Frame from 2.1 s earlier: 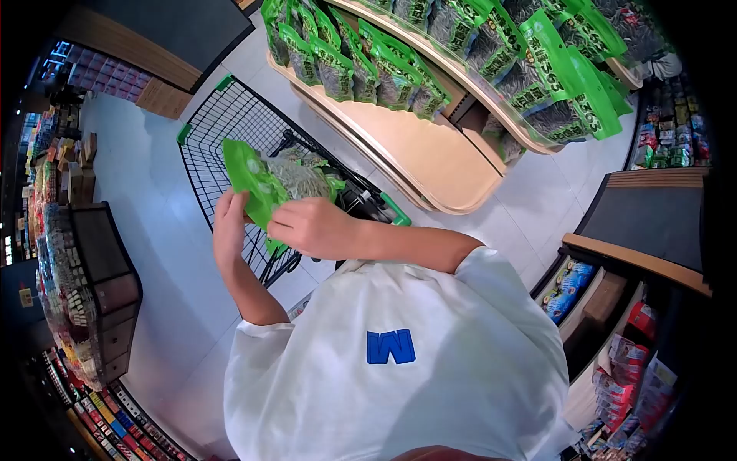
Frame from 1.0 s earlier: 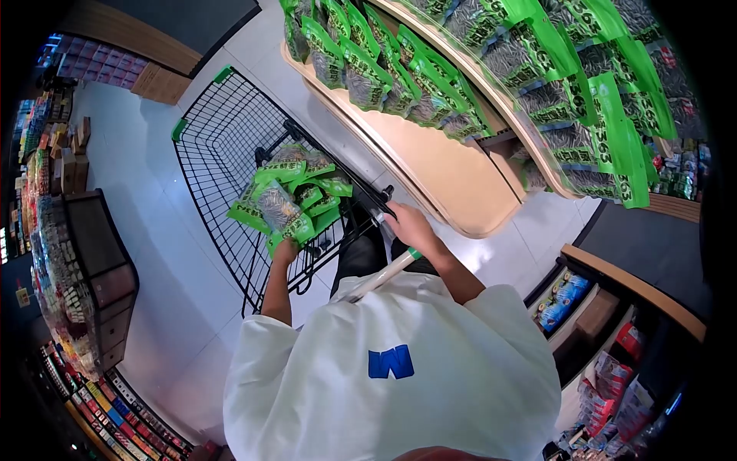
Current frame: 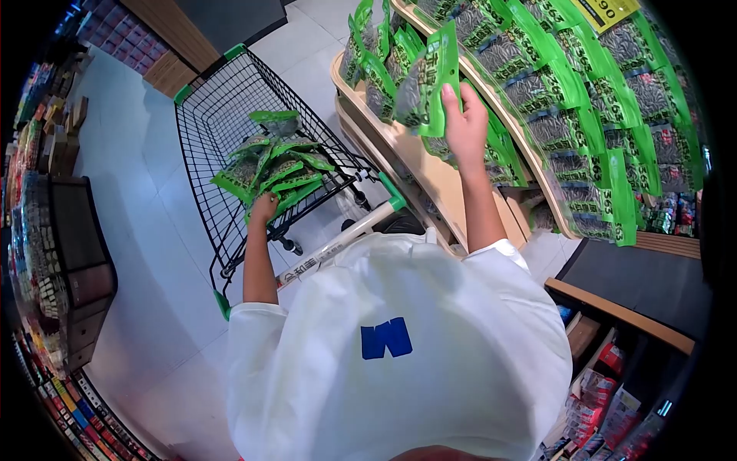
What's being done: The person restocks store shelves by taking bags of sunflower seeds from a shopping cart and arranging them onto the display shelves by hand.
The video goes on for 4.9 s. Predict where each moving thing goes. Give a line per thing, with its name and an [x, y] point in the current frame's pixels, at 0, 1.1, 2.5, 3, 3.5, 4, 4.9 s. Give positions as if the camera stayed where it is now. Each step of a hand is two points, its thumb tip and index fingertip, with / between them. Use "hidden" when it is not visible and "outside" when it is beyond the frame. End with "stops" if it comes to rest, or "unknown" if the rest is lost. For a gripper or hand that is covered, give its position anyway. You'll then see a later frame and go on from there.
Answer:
black wire shopping cart with green corners: [274, 173] [281, 174] [288, 181] stops
green bag of sunflower seeds: [426, 83] [337, 188] stops
green bag of sunflower seeds: [381, 90] [380, 87] [294, 197] [298, 210] stops
green bag of sunflower seeds: hidden hidden [443, 145] [301, 179] [283, 166] stops
green bag of sunflower seeds: hidden hidden hidden [471, 153] [455, 142] [412, 123] [301, 175]
left hand: [276, 199]/[274, 196] [301, 211]/[297, 208] [290, 204]/[288, 204] [264, 191]/[265, 193] [291, 197]/[285, 196] [291, 201]/[287, 202] [291, 203]/[283, 198]
right hand: [440, 92]/[441, 102] [384, 84]/[392, 85] [449, 121]/[456, 126] [354, 164]/[353, 166] [436, 100]/[444, 96] [419, 47]/[414, 54] [423, 129]/[424, 121]

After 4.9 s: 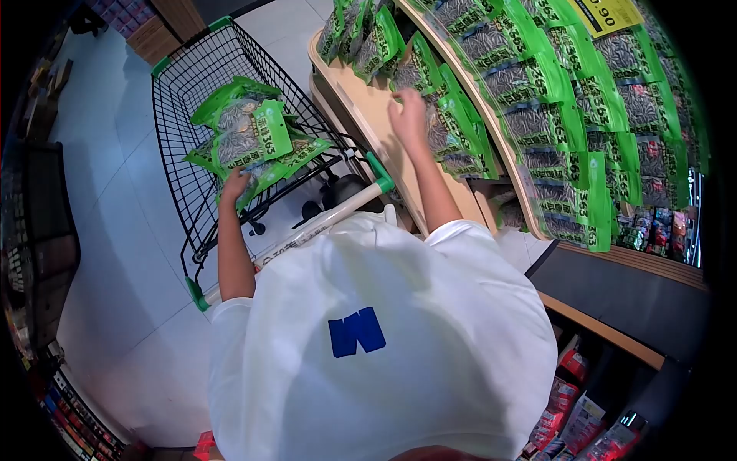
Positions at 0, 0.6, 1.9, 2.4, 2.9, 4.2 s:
green bag of sunflower seeds: [251, 134] [225, 111] stops
green bag of sunflower seeds: [447, 127] [432, 122] [256, 153] [257, 153] [257, 153] hidden
green bag of sunflower seeds: hidden hidden [436, 107] [437, 106] [410, 84] [283, 138]
left hand: [249, 173]/[243, 168] [253, 170]/[250, 166] [264, 178]/[262, 173] [257, 176]/[255, 173] [254, 167]/[252, 165] [266, 166]/[263, 160]
right hand: [392, 104]/[394, 97] [449, 118]/[454, 119] [455, 102]/[467, 92] [457, 105]/[462, 106] [449, 69]/[449, 70] [482, 166]/[489, 168]

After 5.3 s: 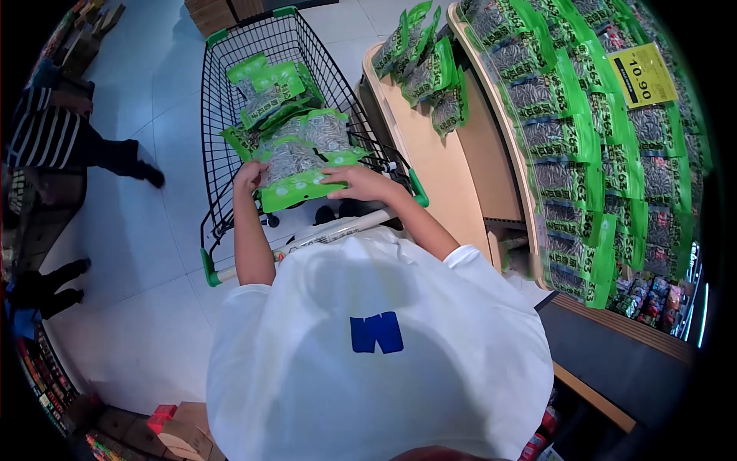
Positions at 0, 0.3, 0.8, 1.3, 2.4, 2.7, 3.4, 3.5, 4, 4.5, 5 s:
green bag of sunflower seeds: [294, 173] [282, 162] [268, 154] [269, 156] hidden hidden hidden hidden hidden hidden hidden
green bag of sunflower seeds: [450, 106] [450, 104] [453, 120] [339, 90] [276, 148] [275, 148] [267, 146] stops
bunch of green sunflower seed bags: [428, 73] [428, 73] [428, 73] [428, 73] [424, 73] [432, 95] [295, 89] [302, 105] [316, 101] stops
bunch of green sunflower seed bags: [395, 48] [395, 48] [395, 48] [395, 48] [395, 48] [395, 48] [395, 48] [395, 48] [394, 48] [400, 58] [302, 56]
left hand: [266, 164]/[268, 161] [246, 164]/[242, 163] [262, 158]/[248, 156] [266, 147]/[261, 148] [267, 167]/[253, 154] [270, 163]/[258, 153] [271, 159]/[258, 153] [272, 158]/[257, 151] [299, 155]/[298, 131] [295, 157]/[296, 139] [240, 144]/[242, 139]
right hand: [332, 197]/[324, 183] [442, 107]/[455, 97] [476, 108]/[480, 113] [398, 92]/[394, 85] [447, 83]/[453, 86] [462, 69]/[467, 76] [334, 98]/[336, 96] [344, 127]/[345, 124] [397, 50]/[416, 50] [411, 44]/[416, 48] [329, 5]/[327, 22]

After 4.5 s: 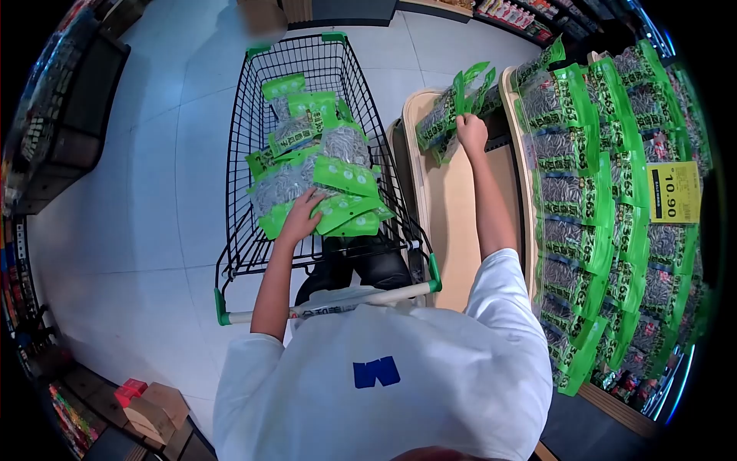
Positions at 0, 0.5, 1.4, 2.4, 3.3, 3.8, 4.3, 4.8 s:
bunch of green sunflower seed bags: [442, 119] [345, 127] [288, 179] [284, 169] stops
bunch of green sunflower seed bags: [483, 91] [483, 91] [483, 91] [469, 86] [427, 73] [314, 116] [307, 120] [307, 120]
left hand: [320, 213]/[323, 195] [266, 190]/[268, 183] [276, 188]/[248, 176] [292, 189]/[278, 168] [352, 219]/[349, 214] [343, 236]/[342, 231] [334, 251]/[330, 240] [331, 243]/[330, 235]
right hand: [459, 116]/[462, 119] [395, 103]/[388, 120] [285, 240]/[291, 248] [454, 90]/[474, 99] [457, 69]/[465, 79] [328, 135]/[322, 142] [363, 136]/[354, 145] [479, 126]/[479, 131]

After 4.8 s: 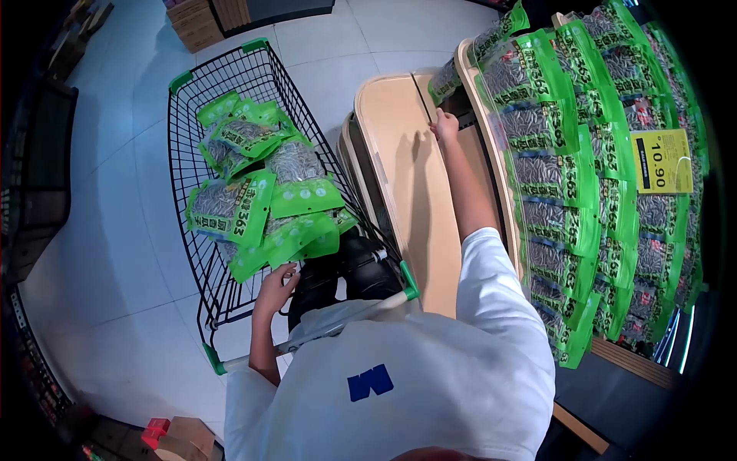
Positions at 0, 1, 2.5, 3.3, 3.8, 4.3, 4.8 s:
green bag of sunflower seeds: [444, 81] [441, 80] [261, 120] [241, 138] [253, 132] [251, 130] [284, 122]
left hand: [298, 277]/[294, 267] [291, 271]/[291, 267] [298, 273]/[295, 263] [301, 273]/[295, 260] [301, 273]/[296, 261] [301, 271]/[297, 260] [262, 241]/[287, 230]
right hand: [435, 109]/[437, 114] [448, 76]/[450, 85] [303, 143]/[302, 137] [258, 171]/[271, 152] [269, 159]/[272, 156] [272, 148]/[266, 145] [338, 118]/[325, 114]

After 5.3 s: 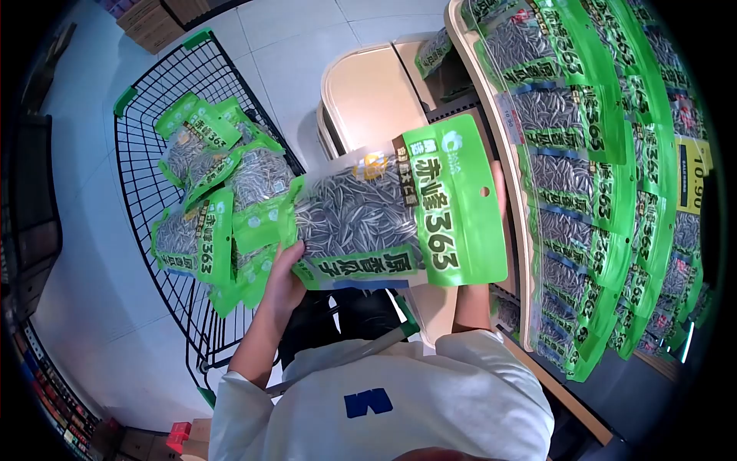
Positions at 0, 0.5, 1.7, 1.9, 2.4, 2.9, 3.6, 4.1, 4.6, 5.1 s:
bunch of green sunflower seed bags: [211, 167] [211, 167] [211, 167] [211, 167] [211, 167] [211, 167] [211, 167] [199, 179] [334, 105] [396, 78]
green bag of sunflower seeds: [391, 211] [396, 170] [420, 48] [421, 46] [421, 43] [410, 43] stops
left hand: [293, 242]/[309, 228] [324, 220]/[319, 201] [293, 262]/[291, 245] [292, 262]/[291, 244] [295, 262]/[293, 245] [290, 264]/[288, 247] [281, 287]/[277, 269] [270, 286]/[265, 270] [264, 276]/[261, 261] [267, 270]/[267, 256]
right hand: [468, 206]/[480, 175] [444, 220]/[413, 187] [412, 71]/[422, 69] [415, 69]/[424, 68] [414, 65]/[424, 67] [414, 79]/[418, 83] [225, 191]/[222, 177] [205, 178]/[199, 175] [380, 54]/[364, 8] [446, 67]/[429, 50]

